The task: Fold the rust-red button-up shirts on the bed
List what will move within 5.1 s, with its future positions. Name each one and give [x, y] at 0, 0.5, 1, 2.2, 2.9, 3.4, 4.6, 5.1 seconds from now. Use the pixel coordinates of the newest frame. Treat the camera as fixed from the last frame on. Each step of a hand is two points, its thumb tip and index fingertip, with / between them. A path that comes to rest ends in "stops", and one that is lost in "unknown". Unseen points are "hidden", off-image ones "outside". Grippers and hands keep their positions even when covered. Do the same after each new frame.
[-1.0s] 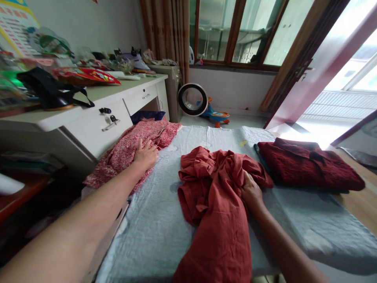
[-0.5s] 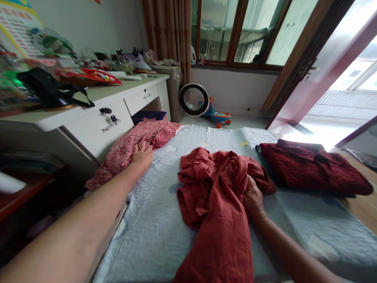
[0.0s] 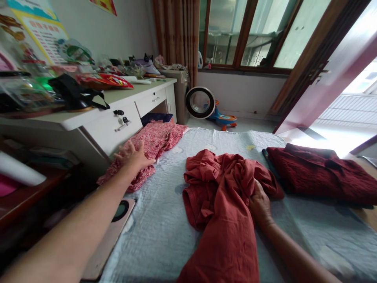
pink floral garment bundle: [146, 147] [142, 147] [152, 151] [168, 145] [165, 152] stops
left hand: [156, 160]/[142, 142] [148, 144]/[150, 139] [180, 160]/[182, 152] [180, 157]/[189, 143] [144, 153]/[141, 152] [154, 161]/[155, 155] [152, 155]/[150, 149] [140, 158]/[134, 156]

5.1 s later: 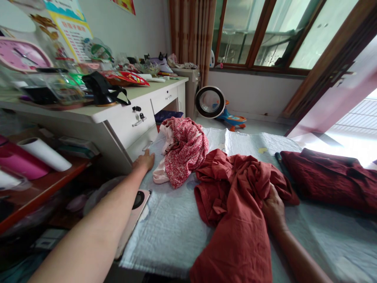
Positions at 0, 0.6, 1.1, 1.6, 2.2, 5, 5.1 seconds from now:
pink floral garment bundle: [183, 149] [183, 149] [183, 149] [183, 149] [183, 149] [162, 138] [161, 138]
rust-red shirt: [239, 206] [238, 208] [236, 209] [234, 208] [227, 208] [229, 203] [229, 203]
left hand: [154, 153]/[148, 151] [160, 159]/[159, 155] [161, 158]/[158, 154] [160, 158]/[156, 153] [155, 157]/[152, 153] [148, 143]/[134, 134] [149, 138]/[136, 124]
right hand: [255, 191]/[259, 184] [254, 190]/[258, 182] [253, 190]/[257, 181] [252, 189]/[255, 181] [246, 190]/[251, 178] stops

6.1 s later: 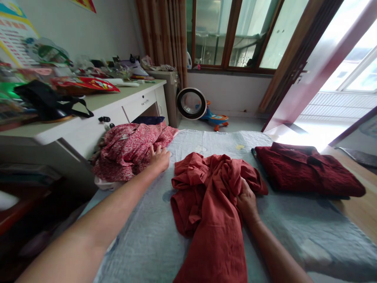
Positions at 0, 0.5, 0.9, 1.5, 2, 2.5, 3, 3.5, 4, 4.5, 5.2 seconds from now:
rust-red shirt: [214, 208] [213, 213] [215, 208] [183, 162] [186, 161] [186, 162] [187, 162] [188, 162] [187, 161] [191, 165] [196, 166]
left hand: [167, 157]/[170, 155] [225, 242]/[222, 193] [212, 206]/[221, 190] [186, 175]/[189, 163] [189, 176]/[192, 163] [187, 176]/[191, 164] [187, 176]/[190, 163] [187, 177]/[190, 163] [187, 176]/[190, 163] [181, 164]/[181, 158] [181, 176]/[175, 164]
right hand: [232, 188]/[234, 177] [231, 187]/[232, 175] [235, 186]/[230, 173] [229, 164]/[226, 157] [232, 163]/[237, 159] [234, 164]/[238, 159] [226, 152]/[231, 149] [230, 150]/[231, 149] [227, 176]/[225, 169] [203, 187]/[202, 175] [235, 176]/[234, 167]

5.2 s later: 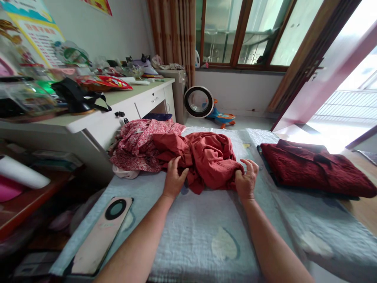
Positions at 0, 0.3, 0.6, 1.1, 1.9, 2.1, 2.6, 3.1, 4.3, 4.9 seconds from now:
rust-red shirt: [201, 160] [200, 160] [203, 162] [203, 162] [202, 165] [203, 167] [190, 169] [195, 170] [190, 163] [190, 164]
left hand: [187, 168]/[182, 157] [190, 170]/[181, 156] [183, 165]/[183, 165] [169, 164]/[153, 153] [189, 166]/[191, 163] [180, 161]/[182, 158] [138, 159]/[138, 156] [197, 178]/[196, 168] [183, 168]/[186, 161] [173, 164]/[175, 158]
right hand: [240, 170]/[239, 162] [216, 177]/[216, 165] [244, 164]/[240, 171] [249, 164]/[247, 163] [238, 173]/[234, 171] [244, 167]/[243, 167] [231, 171]/[229, 166] [220, 176]/[218, 174] [216, 173]/[212, 174] [209, 179]/[209, 170]

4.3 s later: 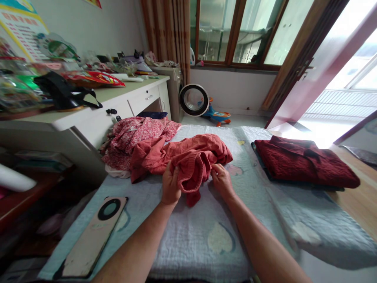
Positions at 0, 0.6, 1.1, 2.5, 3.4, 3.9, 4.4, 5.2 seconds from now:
rust-red shirt: [186, 160] [186, 161] [188, 159] [196, 168] [194, 167] [190, 169] [187, 170] [186, 169]
left hand: [178, 165]/[182, 158] [168, 161]/[170, 155] [175, 161]/[175, 154] [169, 159]/[174, 157] [170, 167]/[171, 151] [179, 172]/[186, 158] [214, 161]/[216, 147] [215, 197]/[211, 182]
right hand: [212, 170]/[208, 170] [205, 176]/[205, 167] [221, 168]/[218, 163] [230, 164]/[230, 164] [240, 166]/[239, 158] [222, 168]/[221, 170] [218, 171]/[216, 167] unknown

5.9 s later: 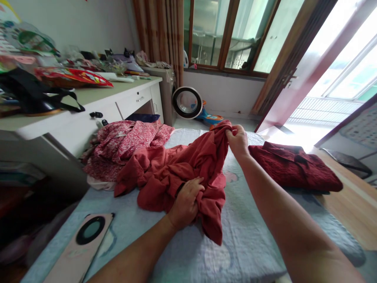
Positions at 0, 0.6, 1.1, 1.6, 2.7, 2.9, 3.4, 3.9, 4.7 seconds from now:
rust-red shirt: [186, 175] [184, 179] [192, 180] [197, 181] [201, 182] [200, 182] [200, 180] [196, 175] [194, 184]
left hand: [199, 194]/[206, 192] [206, 200]/[206, 199] [193, 183]/[190, 176] [183, 177]/[180, 179] [169, 146]/[167, 146] [180, 154]/[176, 150] [171, 141]/[169, 140] [189, 172]/[190, 161] [149, 211]/[151, 185]
right hand: [223, 133]/[224, 132] [205, 166]/[205, 157] [227, 157]/[226, 154] [257, 162]/[257, 157] [245, 177]/[246, 171] [248, 184]/[251, 177] [246, 179]/[247, 166] [244, 184]/[246, 176] [251, 209]/[253, 190]

